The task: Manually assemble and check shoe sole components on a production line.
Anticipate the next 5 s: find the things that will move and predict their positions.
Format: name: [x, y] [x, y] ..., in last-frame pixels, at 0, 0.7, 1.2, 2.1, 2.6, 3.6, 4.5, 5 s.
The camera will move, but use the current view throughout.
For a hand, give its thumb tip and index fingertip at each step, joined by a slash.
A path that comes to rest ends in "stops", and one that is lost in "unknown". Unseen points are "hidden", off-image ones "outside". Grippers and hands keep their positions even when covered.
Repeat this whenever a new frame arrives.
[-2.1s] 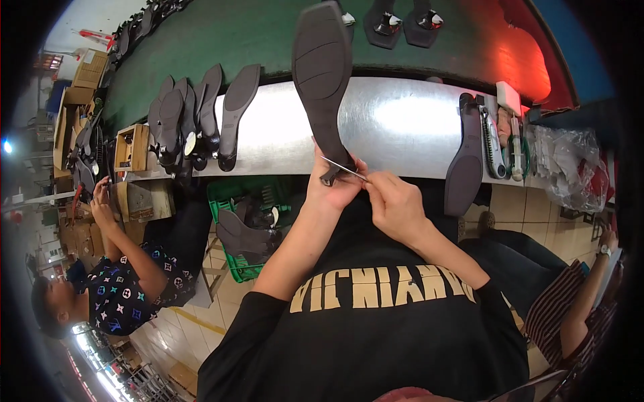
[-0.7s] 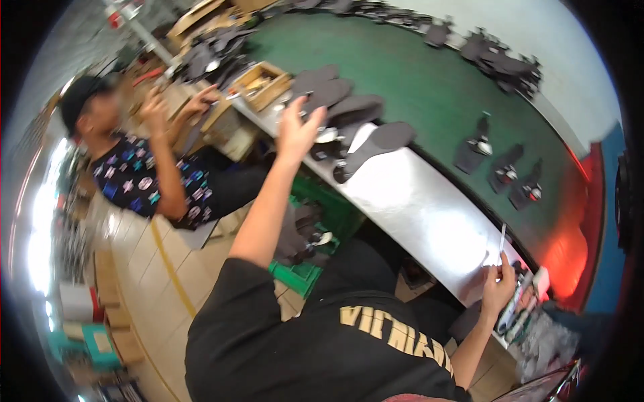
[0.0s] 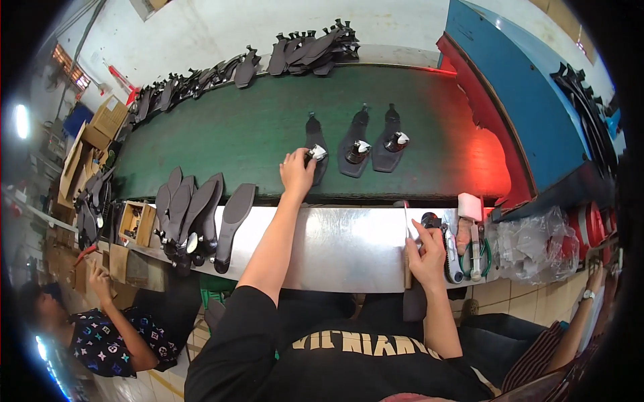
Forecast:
black shoe sole: [316, 144] [390, 286] [363, 301] [351, 302] [352, 303] [353, 313] stops
glossy black heel with white patch: [316, 154] [326, 279] [318, 295] [319, 291] [317, 295] [317, 301] [328, 296] [330, 295]
left hand: [315, 158]/[309, 151] [318, 284]/[323, 268] [303, 285]/[307, 273] [312, 294]/[316, 273] [310, 295]/[315, 275] [306, 310]/[315, 292] [315, 300]/[331, 278] [323, 299]/[332, 277]
right hand: [409, 243]/[415, 224] [377, 296]/[397, 281] [356, 314]/[358, 283] [351, 316]/[349, 291] [350, 318]/[348, 292] [348, 320]/[341, 296] [347, 310]/[341, 300] [343, 320]/[342, 309]

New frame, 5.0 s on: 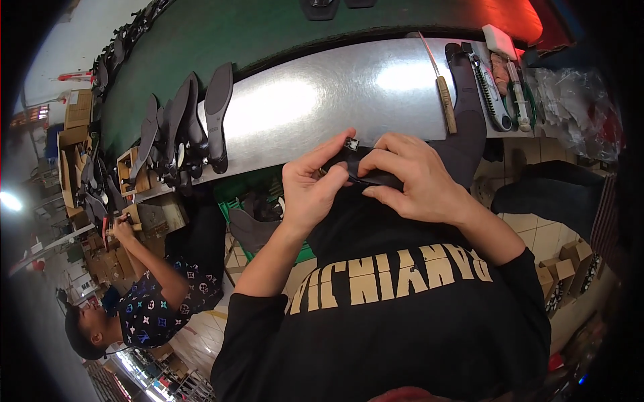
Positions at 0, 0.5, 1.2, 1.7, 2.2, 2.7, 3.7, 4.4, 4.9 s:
thin metal tool with wooden handle: [441, 82] [441, 82] [441, 82] [441, 82] [425, 69] [353, 160] [377, 133] [357, 154] [352, 153]
black shoe sole: [387, 173] [387, 162] [391, 160] [403, 137] [330, 92] [356, 88] [362, 90] [379, 111] [286, 81]
glossy black heel with white patch: [350, 156] [345, 148] [339, 174] [330, 168] [303, 153] [325, 160] [334, 154] [322, 156] [324, 159]
left hand: [342, 165]/[347, 132] [341, 157]/[343, 126] [345, 161]/[354, 150] [341, 148]/[335, 149] [291, 140]/[304, 126] [314, 120]/[327, 127] [321, 112]/[337, 121] [254, 142]/[323, 135] [283, 121]/[314, 129]
right hand: [376, 190]/[371, 173] [373, 179]/[374, 170] [380, 172]/[378, 143] [367, 154]/[372, 143] [429, 85]/[424, 61] [371, 168]/[355, 130] [383, 145]/[368, 124] [377, 166]/[366, 157] [372, 163]/[366, 155]

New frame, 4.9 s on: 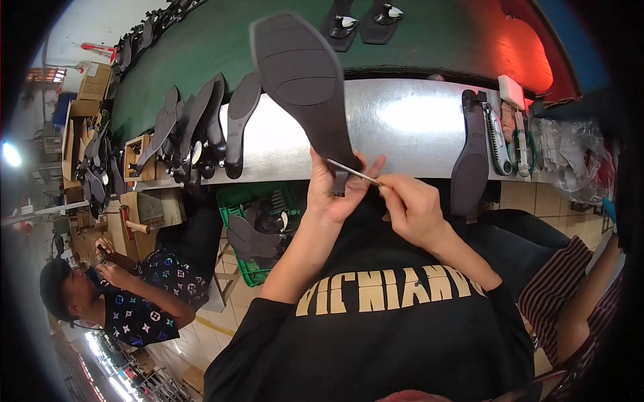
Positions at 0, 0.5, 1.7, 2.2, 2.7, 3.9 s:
thin metal tool with wooden handle: [370, 179] [334, 230] [453, 124] hidden hidden [456, 130]
black shoe sole: [317, 100] [334, 97] [240, 117] stops
glossy black heel with white patch: [340, 181] [337, 167] [234, 167] stops
black shoe sole: [340, 24] [340, 24] [333, 8] [405, 139] [462, 166] [387, 187]
glossy black heel with white patch: [344, 26] [344, 26] [329, 16] [372, 147] [342, 159] [345, 176]
left hand: [311, 139]/[339, 151] [308, 126]/[335, 133] [338, 29]/[331, 21] [357, 153]/[362, 133] [341, 169]/[342, 143] [342, 183]/[339, 157]
right hand: [387, 190]/[383, 183] [352, 236]/[357, 234] [450, 135]/[453, 119] [450, 118]/[433, 70] [448, 146]/[462, 123] [392, 204]/[385, 170]

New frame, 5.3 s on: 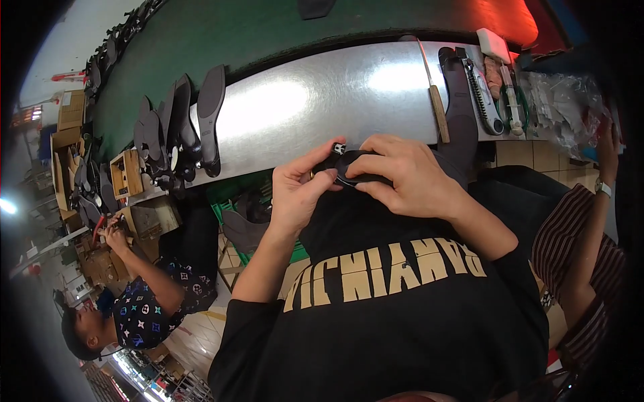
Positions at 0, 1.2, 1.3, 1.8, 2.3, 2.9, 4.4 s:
thin metal tool with wooden handle: [434, 91] [434, 91] [434, 91] [434, 91] [423, 66] [357, 142] [334, 140]
black shoe sole: [377, 169] [385, 172] [384, 171] [389, 165] [316, 96] [353, 49] [360, 76]
glossy black heel with white patch: [340, 161] [339, 185] [338, 183] [331, 180] [283, 158] [314, 130] [299, 128]
left hand: [331, 171]/[336, 142] [344, 168]/[350, 158] [345, 167]/[348, 158] [344, 172]/[338, 167] [273, 143]/[285, 135] [307, 94]/[317, 113] [300, 102]/[289, 92]
right hand: [366, 187]/[361, 176] [370, 179]/[372, 157] [370, 177]/[372, 159] [366, 177]/[369, 170] [421, 97]/[426, 73] [372, 153]/[362, 101] [354, 156]/[346, 117]

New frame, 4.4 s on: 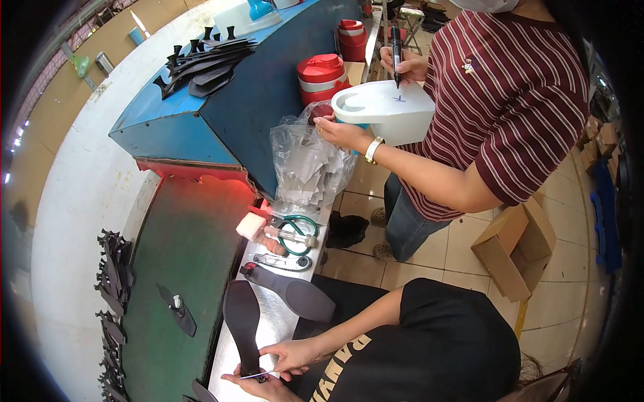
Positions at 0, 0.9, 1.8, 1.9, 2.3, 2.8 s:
thin metal tool with wooden handle: [264, 373] [265, 372] [263, 369] [267, 365] [269, 357] [269, 370]
black shoe sole: [245, 327] [246, 327] [239, 327] [246, 322] [251, 339] [233, 336]
glossy black heel with white patch: [256, 378] [257, 378] [256, 373] [265, 368] [264, 377] [273, 376]
left hand: [238, 370]/[232, 367] [227, 377]/[246, 360] [235, 366]/[240, 358] [232, 371]/[243, 356] [228, 381]/[252, 369] [238, 367]/[251, 361]
right hand: [277, 370]/[259, 356] [279, 370]/[260, 357] [280, 364]/[262, 351] [282, 361]/[264, 341] [269, 353]/[263, 355] [281, 360]/[259, 352]

